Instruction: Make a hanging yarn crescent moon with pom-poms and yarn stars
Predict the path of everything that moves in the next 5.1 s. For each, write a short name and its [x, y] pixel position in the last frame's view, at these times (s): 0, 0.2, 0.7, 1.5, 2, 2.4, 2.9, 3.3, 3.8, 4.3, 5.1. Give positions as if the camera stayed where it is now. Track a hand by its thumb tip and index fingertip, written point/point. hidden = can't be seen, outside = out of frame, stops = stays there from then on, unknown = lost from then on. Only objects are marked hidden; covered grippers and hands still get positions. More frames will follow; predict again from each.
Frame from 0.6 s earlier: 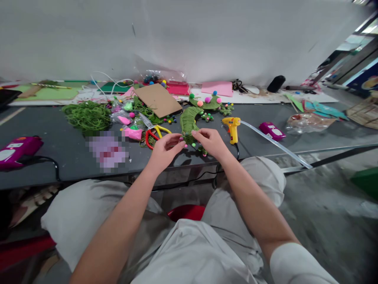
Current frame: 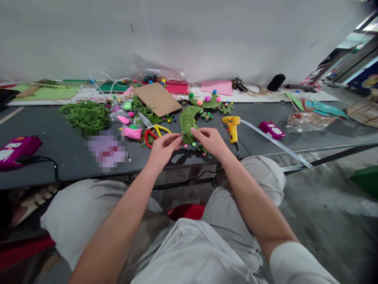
green yarn star: [188, 141] [187, 140] [187, 141] [184, 152] [184, 156] [185, 156] [173, 156] [170, 157] [168, 158] stops
green yarn strand: hidden hidden hidden hidden hidden hidden hidden hidden hidden [151, 157] [129, 152]
left hand: [184, 138]/[183, 137] [183, 138]/[182, 136] [183, 146]/[183, 141] [176, 161]/[182, 154] [179, 165]/[180, 151] [179, 163]/[182, 151] [169, 162]/[170, 149] [167, 161]/[168, 148] [146, 155]/[148, 147] [151, 153]/[152, 155] [125, 138]/[125, 140]
right hand: [192, 128]/[200, 142] [194, 128]/[200, 141] [193, 140]/[194, 142] [190, 154]/[189, 151] [191, 158]/[190, 153] [190, 158]/[188, 154] [188, 156]/[188, 150] [189, 155]/[189, 151] [189, 154]/[189, 152] [188, 155]/[188, 153] [186, 154]/[184, 152]

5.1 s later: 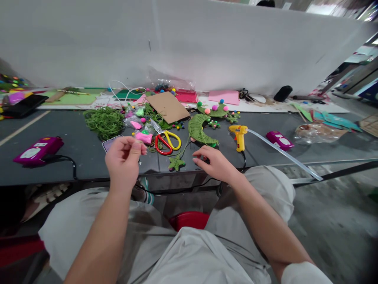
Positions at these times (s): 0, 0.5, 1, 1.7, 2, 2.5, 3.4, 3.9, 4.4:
green yarn strand: [144, 155] [181, 161] [194, 145] [184, 157] [190, 147] [200, 143] [148, 134] [144, 148] [139, 148]
left hand: [142, 143]/[140, 144] [182, 160]/[179, 151] [169, 156]/[172, 156] [177, 159]/[182, 157] [165, 152]/[168, 153] [161, 152]/[163, 151] [118, 136]/[117, 136] [138, 146]/[140, 140] [126, 143]/[127, 135]
right hand: [195, 160]/[192, 158] [185, 163]/[183, 163] [230, 129]/[225, 136] [191, 156]/[189, 161] [224, 135]/[225, 145] [252, 132]/[250, 145] [167, 123]/[169, 126] [166, 138]/[168, 134] [170, 136]/[167, 120]

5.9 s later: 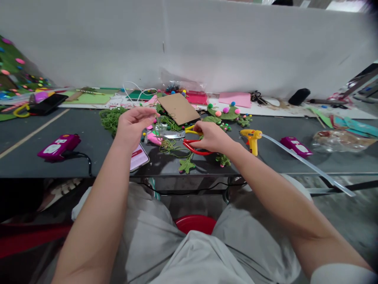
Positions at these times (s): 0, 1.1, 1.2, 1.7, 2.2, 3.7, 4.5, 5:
red and yellow scissors: [185, 136] [174, 125] [171, 128] [177, 132] stops
green yarn strand: [159, 132] [155, 136] [164, 142] [193, 143] [209, 144] [205, 148] [205, 155] [213, 143]
left hand: [157, 119]/[154, 112] [159, 109]/[153, 98] [166, 111]/[162, 101] [188, 122]/[189, 118] [203, 135]/[209, 133] [201, 140]/[205, 141] [193, 137]/[196, 138] [213, 122]/[205, 115]
right hand: [191, 143]/[195, 135] [175, 132]/[179, 125] [174, 134]/[177, 126] [189, 118]/[180, 137] [221, 141]/[215, 148] [203, 152]/[203, 156] [204, 154]/[202, 160] [221, 142]/[215, 148]

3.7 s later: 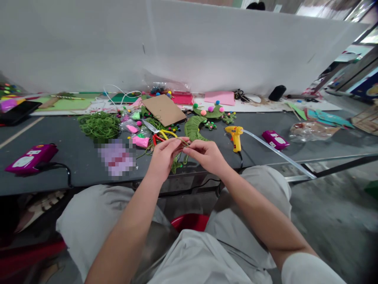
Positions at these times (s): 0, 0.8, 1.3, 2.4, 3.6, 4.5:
green yarn strand: [187, 148] [188, 154] [191, 142] [195, 145] stops
left hand: [182, 140]/[187, 140] [175, 138]/[178, 138] [189, 122]/[182, 115] [197, 120]/[195, 118] stops
right hand: [185, 151]/[186, 156] [186, 153]/[186, 159] [198, 140]/[195, 147] [192, 136]/[198, 141] [192, 134]/[197, 139] unknown

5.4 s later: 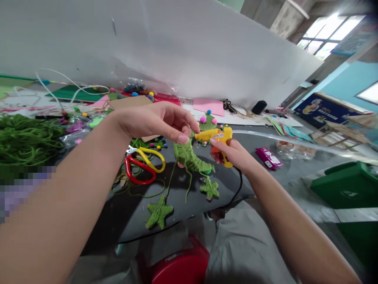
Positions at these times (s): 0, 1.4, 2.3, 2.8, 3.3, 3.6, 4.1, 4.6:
yellow hot glue gun: [219, 140] [209, 137] [242, 144] [241, 147] [243, 149] [245, 151] stops
green yarn strand: [190, 172] [190, 174] [190, 168] [189, 169] [189, 167] [190, 167] [191, 165] [194, 161]
left hand: [185, 140]/[191, 131] [182, 144]/[189, 136] [194, 134]/[194, 132] [188, 133]/[192, 134] [190, 130]/[192, 128] [194, 132]/[195, 128] [196, 129]/[195, 125] [193, 122]/[192, 119]
right hand: [209, 139]/[214, 154] [198, 140]/[209, 155] [232, 146]/[235, 151] [232, 151]/[236, 155] [237, 165]/[254, 173] [208, 150]/[207, 154] [187, 137]/[189, 145] [191, 142]/[193, 153]

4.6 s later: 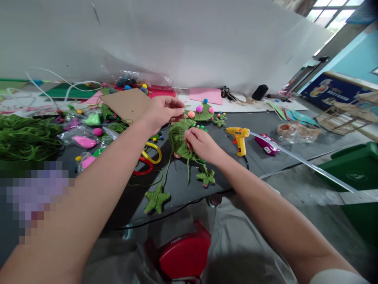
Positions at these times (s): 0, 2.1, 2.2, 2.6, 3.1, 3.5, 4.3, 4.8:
green yarn strand: [188, 150] [192, 135] [193, 135] [193, 135] [181, 142] [181, 140] stops
left hand: [185, 111]/[183, 108] [173, 132]/[169, 134] [175, 128]/[170, 131] [177, 112]/[172, 119] [182, 123]/[180, 126] stops
right hand: [184, 132]/[187, 142] [198, 135]/[198, 139] [199, 135]/[200, 139] [198, 138]/[198, 142] [183, 149]/[186, 153] [183, 149]/[187, 152] [183, 148]/[186, 151] [180, 150]/[184, 151]

